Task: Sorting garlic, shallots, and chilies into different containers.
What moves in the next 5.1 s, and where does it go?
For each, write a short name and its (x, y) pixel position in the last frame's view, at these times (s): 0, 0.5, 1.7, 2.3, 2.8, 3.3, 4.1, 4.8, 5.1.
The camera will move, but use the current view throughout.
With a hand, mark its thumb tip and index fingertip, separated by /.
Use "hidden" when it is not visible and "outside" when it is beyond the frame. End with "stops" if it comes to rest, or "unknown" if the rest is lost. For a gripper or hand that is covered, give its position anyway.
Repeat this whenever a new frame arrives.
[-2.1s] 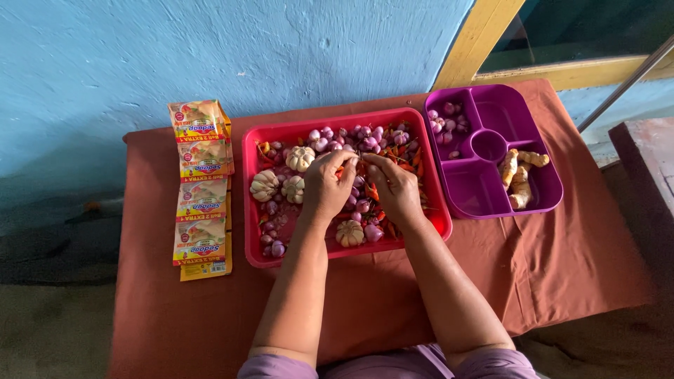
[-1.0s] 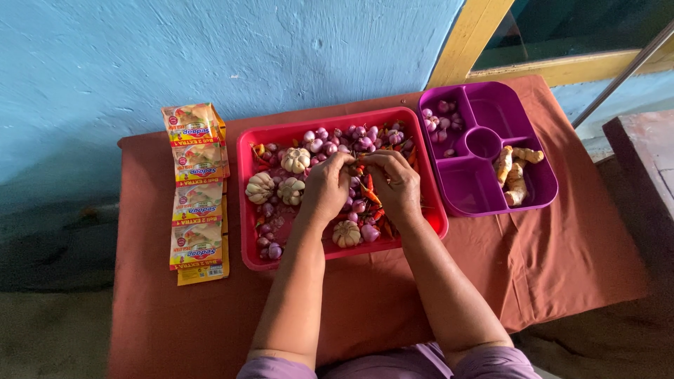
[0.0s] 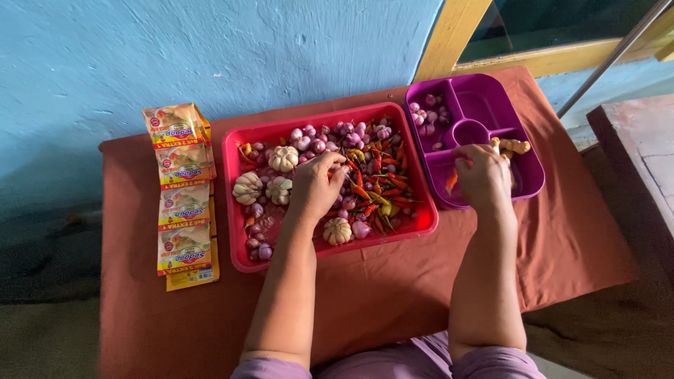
short orange-red chili: hidden hidden (331, 171) (329, 171) (370, 163) (406, 156) (452, 177) stops
left hand: (347, 168)/(342, 161) (335, 163)/(333, 156) (351, 166)/(347, 156) (345, 163)/(340, 161) (343, 159)/(339, 161) (337, 160)/(334, 156) (333, 159)/(330, 157) (359, 175)/(355, 154) (356, 169)/(355, 152)
right hand: (456, 158)/(456, 148) (358, 185)/(358, 170) (355, 171)/(359, 158) (353, 175)/(354, 160) (354, 176)/(352, 162) (418, 157)/(410, 146) (351, 194)/(337, 172) (372, 161)/(370, 157) (373, 160)/(369, 155)

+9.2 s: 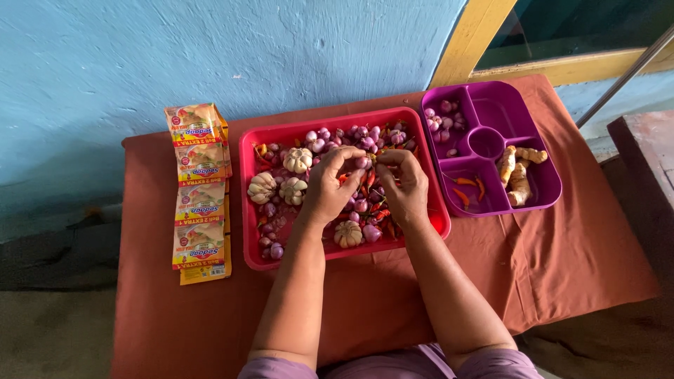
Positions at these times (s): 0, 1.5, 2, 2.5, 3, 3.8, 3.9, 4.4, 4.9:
right hand: (381, 166)/(381, 161) (376, 166)/(377, 159) (382, 164)/(382, 155) (378, 166)/(383, 153) (378, 166)/(391, 146) (377, 167)/(387, 154) stops

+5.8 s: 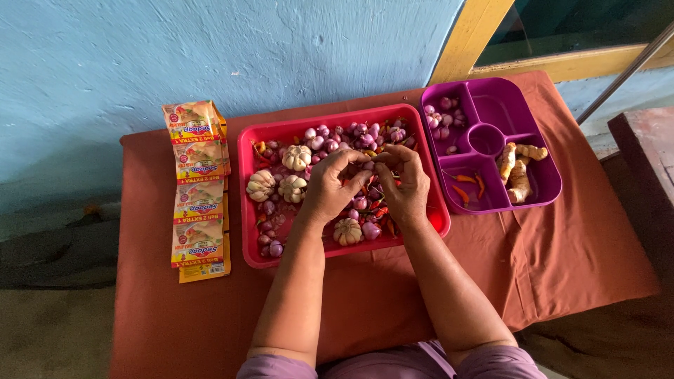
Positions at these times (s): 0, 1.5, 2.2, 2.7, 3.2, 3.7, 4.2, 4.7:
pinkish-purple shallot: hidden hidden (348, 186) (374, 170) (369, 168) stops
left hand: (370, 173)/(366, 158) (331, 154)/(332, 136) (337, 154)/(336, 139) (373, 181)/(371, 159) (373, 180)/(371, 156) (372, 176)/(368, 155) (368, 179)/(371, 157) (368, 180)/(367, 161)
right hand: (379, 165)/(390, 147) (352, 195)/(347, 183) (352, 196)/(356, 175) (387, 157)/(386, 146) (385, 163)/(383, 161) (379, 166)/(374, 158) (382, 165)/(377, 158) (382, 170)/(375, 160)

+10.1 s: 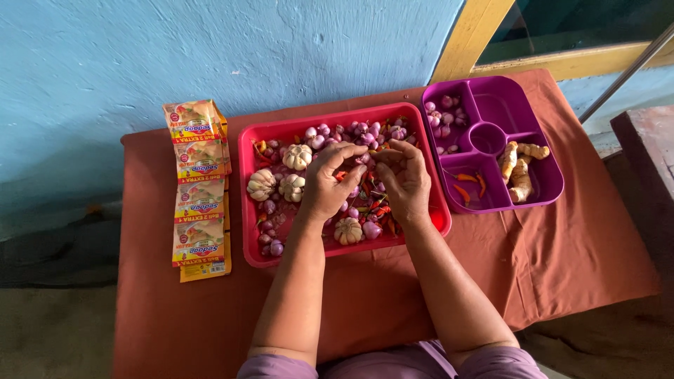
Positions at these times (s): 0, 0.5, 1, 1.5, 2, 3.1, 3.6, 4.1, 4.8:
right hand: (380, 166)/(392, 143) (382, 166)/(393, 147) (377, 172)/(385, 155) (388, 162)/(394, 146) (385, 164)/(393, 147) (384, 164)/(393, 147) (389, 162)/(394, 152) (380, 168)/(390, 146) (372, 173)/(385, 151)

